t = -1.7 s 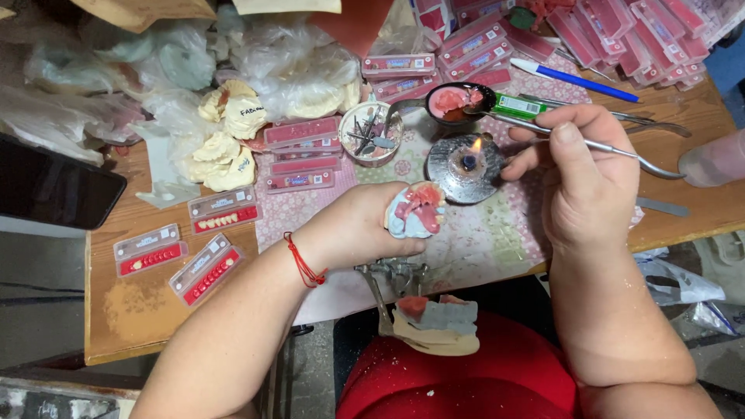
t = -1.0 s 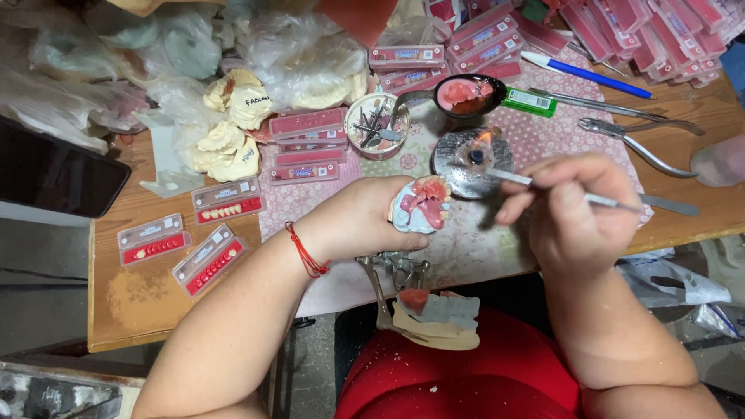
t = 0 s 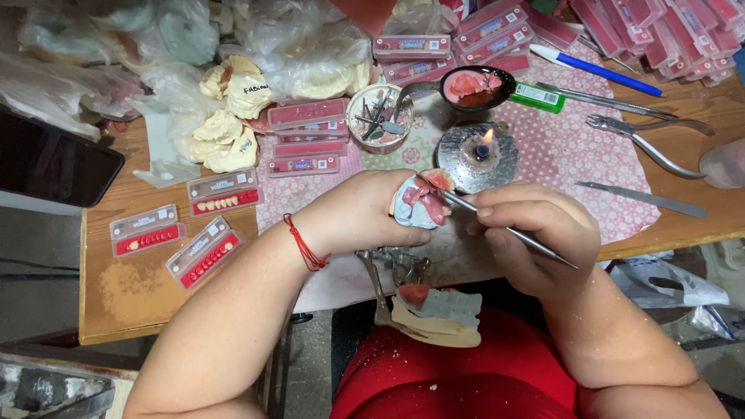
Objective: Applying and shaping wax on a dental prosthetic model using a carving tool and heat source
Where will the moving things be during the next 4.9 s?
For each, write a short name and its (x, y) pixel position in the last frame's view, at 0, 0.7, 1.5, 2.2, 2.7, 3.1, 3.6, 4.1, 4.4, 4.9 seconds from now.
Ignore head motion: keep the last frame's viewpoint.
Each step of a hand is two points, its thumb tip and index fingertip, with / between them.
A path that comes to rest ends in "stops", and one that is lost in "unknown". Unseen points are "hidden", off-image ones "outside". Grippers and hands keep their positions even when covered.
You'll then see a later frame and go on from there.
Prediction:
metal wax carving tool: (503, 226) (492, 226) (578, 139) (601, 152) (615, 158) (618, 125) (545, 161) (571, 163) stops
left hand: (425, 238)/(442, 218) (432, 243)/(431, 204) (423, 238)/(426, 213) (424, 238)/(425, 209) (423, 238)/(424, 210) (420, 238)/(424, 209) (421, 237)/(423, 213) (421, 237)/(427, 210) (420, 239)/(421, 209) (428, 243)/(429, 203)
right hand: (494, 229)/(485, 217) (480, 236)/(472, 224) (574, 137)/(572, 130) (615, 164)/(600, 150) (628, 166)/(611, 168) (634, 250)/(624, 104) (568, 171)/(563, 161) (459, 198)/(472, 187) (457, 193)/(460, 179) (467, 202)/(461, 195)

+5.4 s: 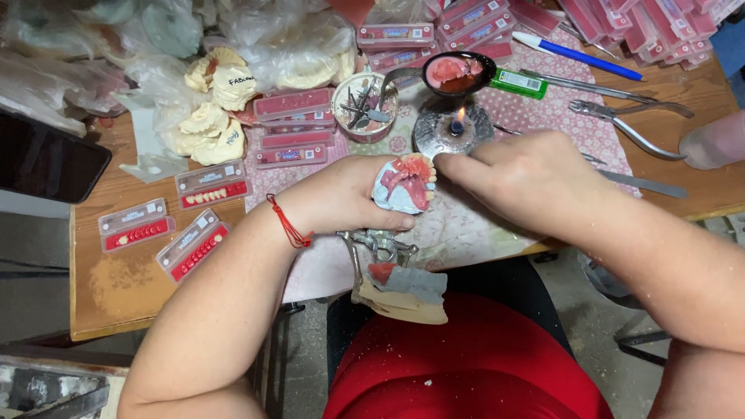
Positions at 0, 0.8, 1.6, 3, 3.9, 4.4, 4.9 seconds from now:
round metal alcohol burner: (454, 130) (456, 132) (457, 148) stops
right hand: (463, 174)/(454, 168) (458, 169)/(468, 172) (504, 31)/(482, 22) (582, 144)/(604, 137) (588, 146)/(628, 94) (568, 141)/(586, 128) (567, 140)/(584, 130)

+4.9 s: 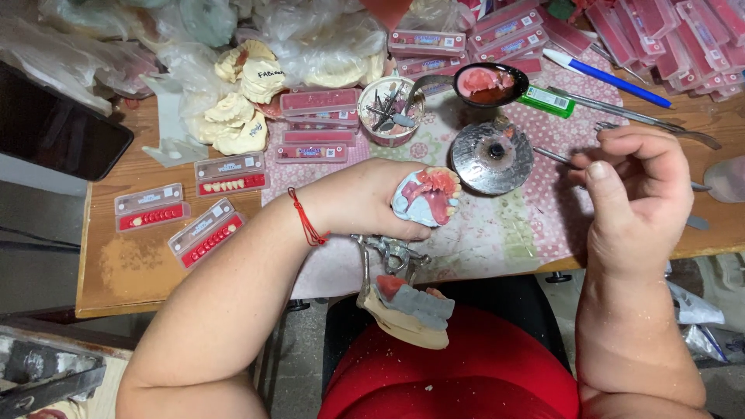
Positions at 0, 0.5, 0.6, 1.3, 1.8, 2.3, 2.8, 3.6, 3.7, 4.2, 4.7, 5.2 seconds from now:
right hand: (596, 158)/(615, 149) (592, 161)/(607, 152) (590, 160)/(606, 152) (588, 160)/(598, 154) stops

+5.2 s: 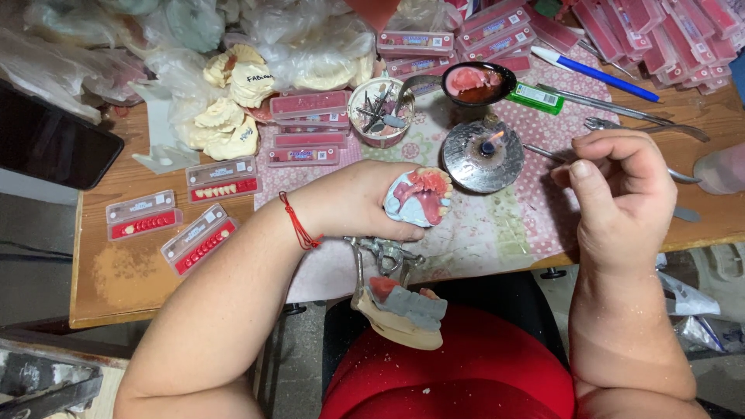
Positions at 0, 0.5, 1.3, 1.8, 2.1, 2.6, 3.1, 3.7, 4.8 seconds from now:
dental model on hinged metal articulator: (416, 209) (416, 210) (416, 210) (416, 210) (415, 210) (401, 209) (180, 301) (242, 290) (403, 224)
left hand: (420, 238)/(426, 206) (418, 238)/(427, 205) (420, 238)/(427, 205) (420, 238)/(424, 207) (419, 239)/(433, 204) (410, 240)/(416, 207) (216, 316)/(198, 272) (262, 316)/(244, 272) (391, 251)/(393, 214)
right hand: (577, 159)/(587, 154) (578, 159)/(587, 153) (578, 158)/(588, 154) (576, 159)/(587, 154) (576, 159)/(585, 154) (582, 166)/(596, 162) (431, 253)/(436, 245) (297, 211)/(291, 207) (447, 203)/(445, 176)

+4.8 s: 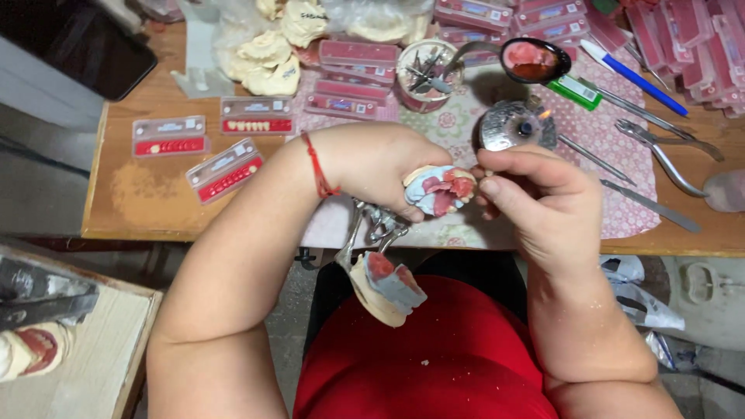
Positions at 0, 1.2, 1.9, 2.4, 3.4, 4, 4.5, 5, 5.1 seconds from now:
dental model on hinged metal articulator: (432, 198) (420, 203) stops
left hand: (416, 222)/(423, 187) (425, 220)/(434, 201) (425, 217)/(455, 202) (422, 223)/(443, 200) (426, 220)/(440, 199) (424, 219)/(442, 199) (425, 221)/(435, 200) stops
right hand: (483, 183)/(484, 158) (440, 194)/(441, 180) (437, 199)/(439, 189) (438, 200)/(446, 182) (436, 199)/(443, 189) stops

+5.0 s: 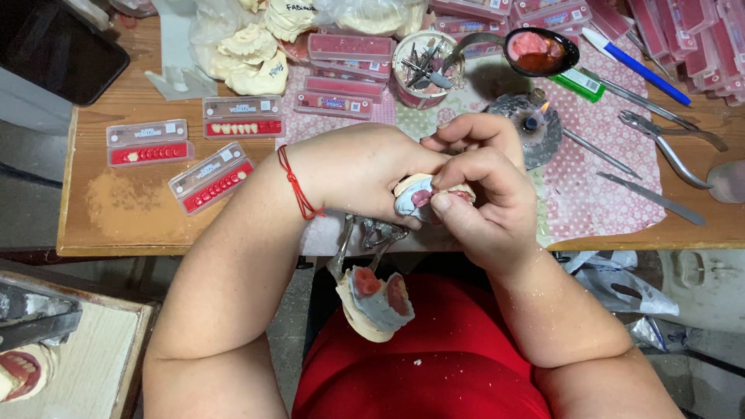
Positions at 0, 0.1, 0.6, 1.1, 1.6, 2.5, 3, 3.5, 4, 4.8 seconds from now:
dental model on hinged metal articulator: (414, 201) (415, 201) (413, 198) (414, 173) (439, 195) (455, 207) (470, 192) (463, 193) stops
left hand: (423, 219)/(431, 197) (425, 220)/(430, 196) (416, 220)/(431, 188) (442, 155)/(443, 84) (435, 152)/(473, 109) (447, 119)/(519, 117) (441, 225)/(443, 208) (439, 216)/(442, 205) (437, 219)/(437, 205) (437, 223)/(439, 209)
right hand: (438, 195)/(441, 186) (438, 195)/(440, 187) (438, 189)/(437, 169) (446, 223)/(469, 160) (417, 270)/(493, 117) (436, 262)/(469, 130) (439, 251)/(478, 129) (430, 250)/(475, 131) (431, 253)/(472, 134) (424, 244)/(473, 136)

